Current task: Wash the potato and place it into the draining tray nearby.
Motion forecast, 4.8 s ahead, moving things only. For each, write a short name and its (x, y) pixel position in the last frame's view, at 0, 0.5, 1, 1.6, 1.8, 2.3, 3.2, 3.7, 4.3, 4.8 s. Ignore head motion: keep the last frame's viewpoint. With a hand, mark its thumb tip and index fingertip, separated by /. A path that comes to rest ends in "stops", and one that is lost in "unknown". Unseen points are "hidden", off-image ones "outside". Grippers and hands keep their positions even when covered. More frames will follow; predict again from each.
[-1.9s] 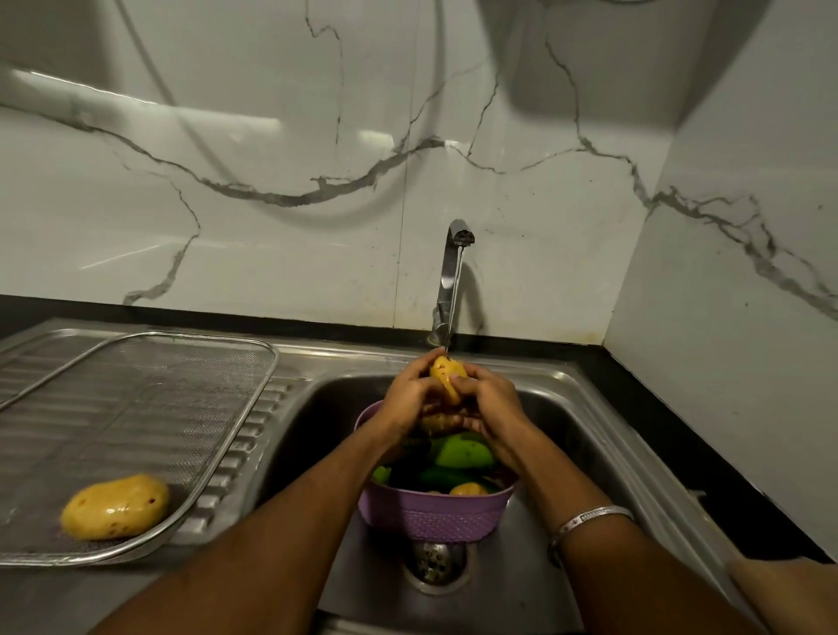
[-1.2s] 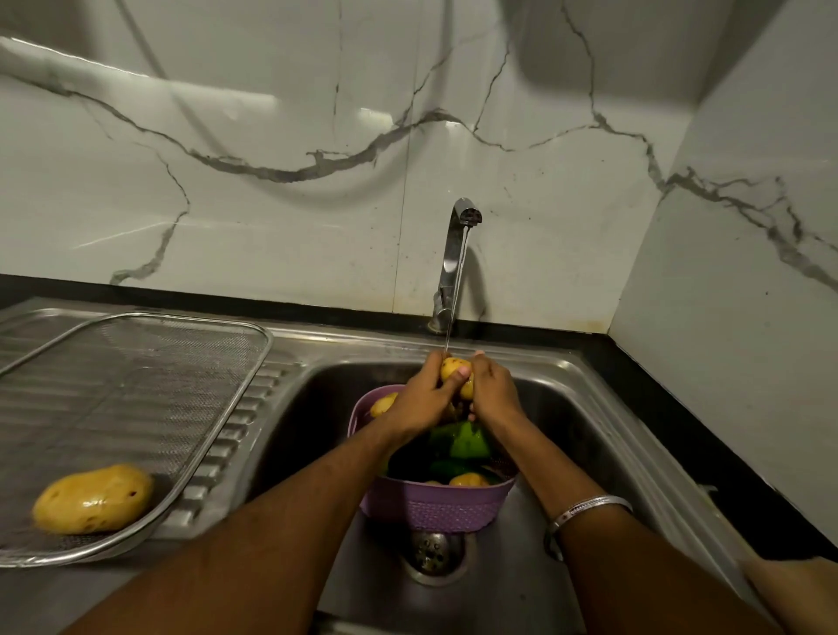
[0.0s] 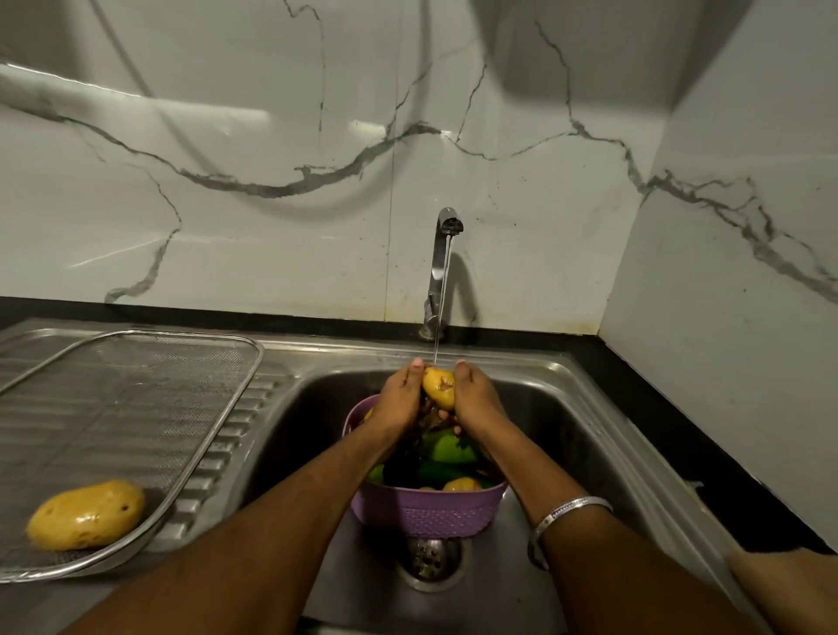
yellow potato: (440, 386) (438, 388) (438, 384) (430, 381) (428, 383) (428, 379) (435, 376) (431, 379) (425, 374) (435, 383)
left hand: (419, 358)/(438, 379) (424, 364)/(443, 377) (439, 396)/(438, 375) (436, 394)/(431, 365) (434, 395)/(427, 367) (434, 387)/(431, 368) (444, 395)/(442, 365) (434, 391)/(435, 373) (437, 394)/(418, 365) (447, 402)/(439, 354)
right hand: (462, 359)/(448, 374) (445, 360)/(447, 376) (433, 377)/(434, 365) (439, 366)/(432, 367) (439, 376)/(432, 369) (436, 369)/(432, 368) (427, 368)/(430, 363) (436, 363)/(440, 367) (434, 358)/(434, 375) (435, 357)/(436, 364)

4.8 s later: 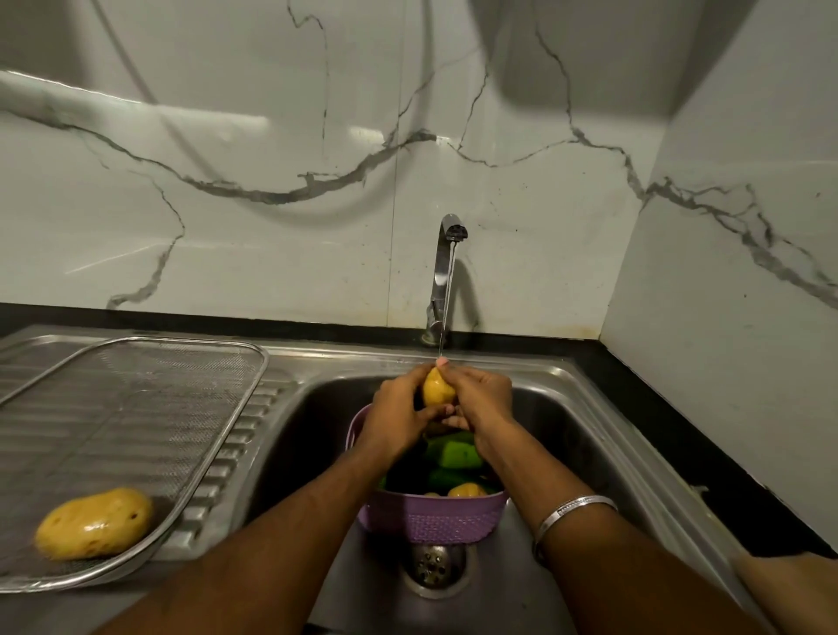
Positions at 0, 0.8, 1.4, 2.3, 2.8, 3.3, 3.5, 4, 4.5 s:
yellow potato: (439, 388) (437, 383) (445, 374) (441, 385) (440, 385) (446, 377) (449, 371) (445, 373) (448, 379)
left hand: (451, 407)/(442, 359) (454, 402)/(445, 370) (430, 357)/(447, 349) (442, 371)/(450, 364) (437, 357)/(444, 361) (450, 362)/(454, 353) (445, 359)/(448, 344) (431, 346)/(450, 348) (439, 348)/(442, 350)
right hand: (438, 362)/(439, 369) (446, 367)/(441, 370) (446, 373)/(438, 358) (450, 373)/(439, 366) (448, 370)/(439, 362) (458, 368)/(445, 364) (464, 360)/(447, 363) (463, 364)/(447, 364) (457, 365)/(444, 365)

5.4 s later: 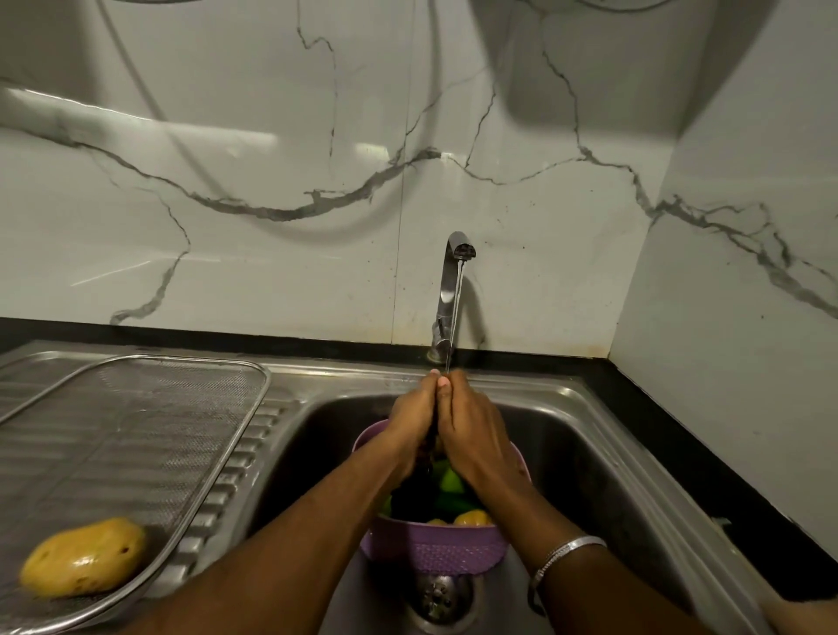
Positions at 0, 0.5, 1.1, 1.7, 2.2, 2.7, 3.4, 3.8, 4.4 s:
yellow potato: (439, 394) (431, 391) (444, 393) (431, 396) (439, 395) (439, 399) (431, 400) (421, 398) hidden
left hand: (432, 366)/(453, 396) (445, 378)/(437, 389) (457, 383)/(453, 396) (437, 376)/(452, 385) (429, 374)/(449, 380) (438, 381)/(451, 386) (437, 380)/(446, 386) (441, 378)/(432, 397) (444, 419)/(439, 411)
right hand: (442, 380)/(438, 392) (457, 374)/(443, 404) (461, 394)/(442, 417) (447, 382)/(446, 387) (450, 374)/(443, 387) (454, 379)/(444, 389) (453, 385)/(429, 421) (451, 365)/(440, 390) (461, 383)/(455, 398)

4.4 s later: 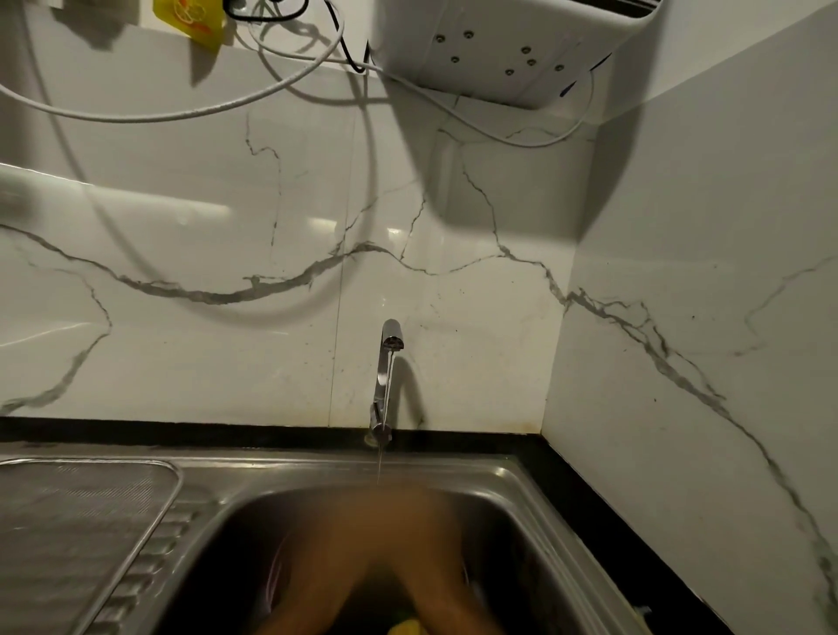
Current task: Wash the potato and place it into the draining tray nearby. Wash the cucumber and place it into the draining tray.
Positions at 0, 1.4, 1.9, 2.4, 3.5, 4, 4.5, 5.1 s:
yellow potato: hidden (84, 526) outside outside stops
small green cucumber: hidden hidden hidden hidden (383, 506) (372, 505) (387, 518) (382, 530)
left hand: (376, 514)/(371, 504) (54, 618)/(86, 516) outside (126, 545)/(141, 500) (380, 490)/(388, 485) (367, 482)/(377, 470) (390, 507)/(391, 475) (379, 514)/(393, 494)
right hand: (392, 475)/(386, 490) (392, 552)/(391, 576) (389, 559)/(387, 582) (382, 556)/(381, 575) (383, 492)/(372, 494) (374, 483)/(376, 466) (395, 486)/(377, 489) (375, 482)/(373, 493)

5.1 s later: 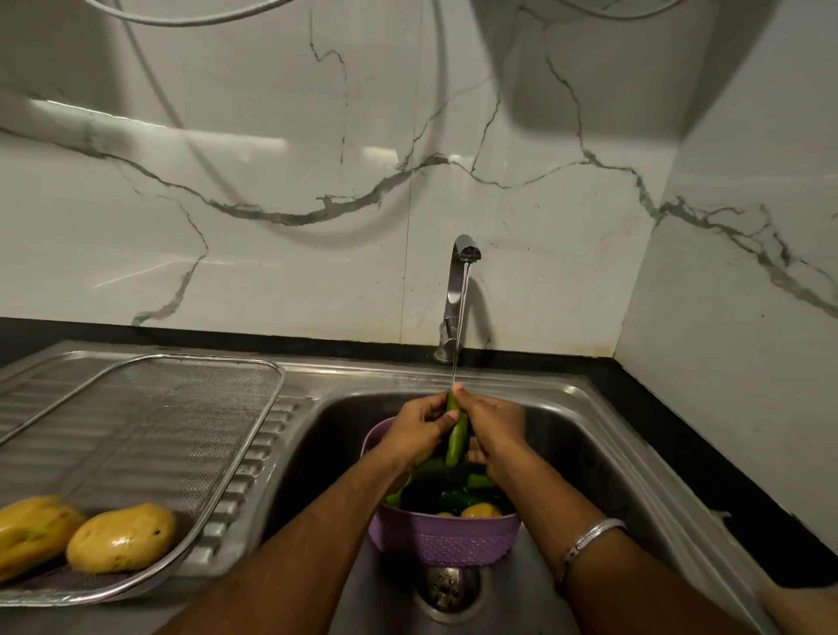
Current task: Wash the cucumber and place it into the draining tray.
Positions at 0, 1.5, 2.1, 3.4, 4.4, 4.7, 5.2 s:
small green cucumber: (457, 429) (449, 428) (453, 425) (440, 418) (464, 424) (457, 414) (457, 401)
left hand: (454, 415)/(467, 400) (458, 439)/(455, 437) (462, 441)/(458, 426) (468, 444)/(444, 416) (472, 432)/(477, 430) (465, 428)/(464, 421) (443, 431)/(451, 396)
right hand: (450, 389)/(448, 398) (443, 401)/(442, 393) (446, 390)/(449, 386) (441, 387)/(439, 406) (453, 380)/(447, 384) (455, 375)/(441, 387) (442, 410)/(447, 385)

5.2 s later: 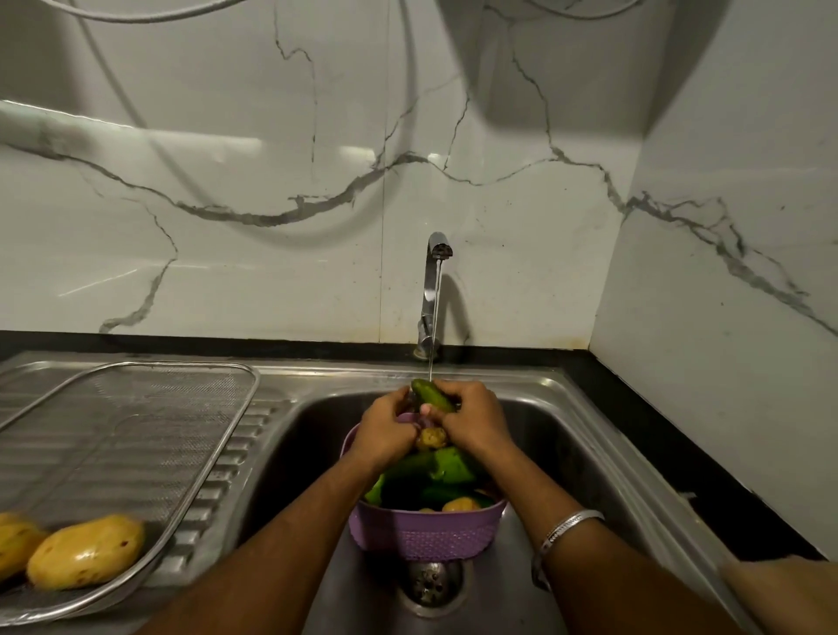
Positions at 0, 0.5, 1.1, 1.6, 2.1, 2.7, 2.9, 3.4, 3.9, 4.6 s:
left hand: (422, 427)/(429, 393) (419, 403)/(428, 408) (419, 409)/(429, 412) (416, 412)/(421, 399) (412, 415)/(416, 396) (422, 420)/(427, 407) (419, 416)/(421, 397) (415, 417)/(414, 393) (409, 429)/(406, 403) (407, 425)/(407, 404)
right hand: (420, 407)/(425, 381) (424, 394)/(443, 364) (419, 388)/(437, 373) (423, 381)/(442, 365) (416, 390)/(436, 371) (412, 392)/(434, 367) (419, 387)/(433, 361) (410, 389)/(434, 363) (411, 396)/(433, 371) (414, 393)/(438, 365)

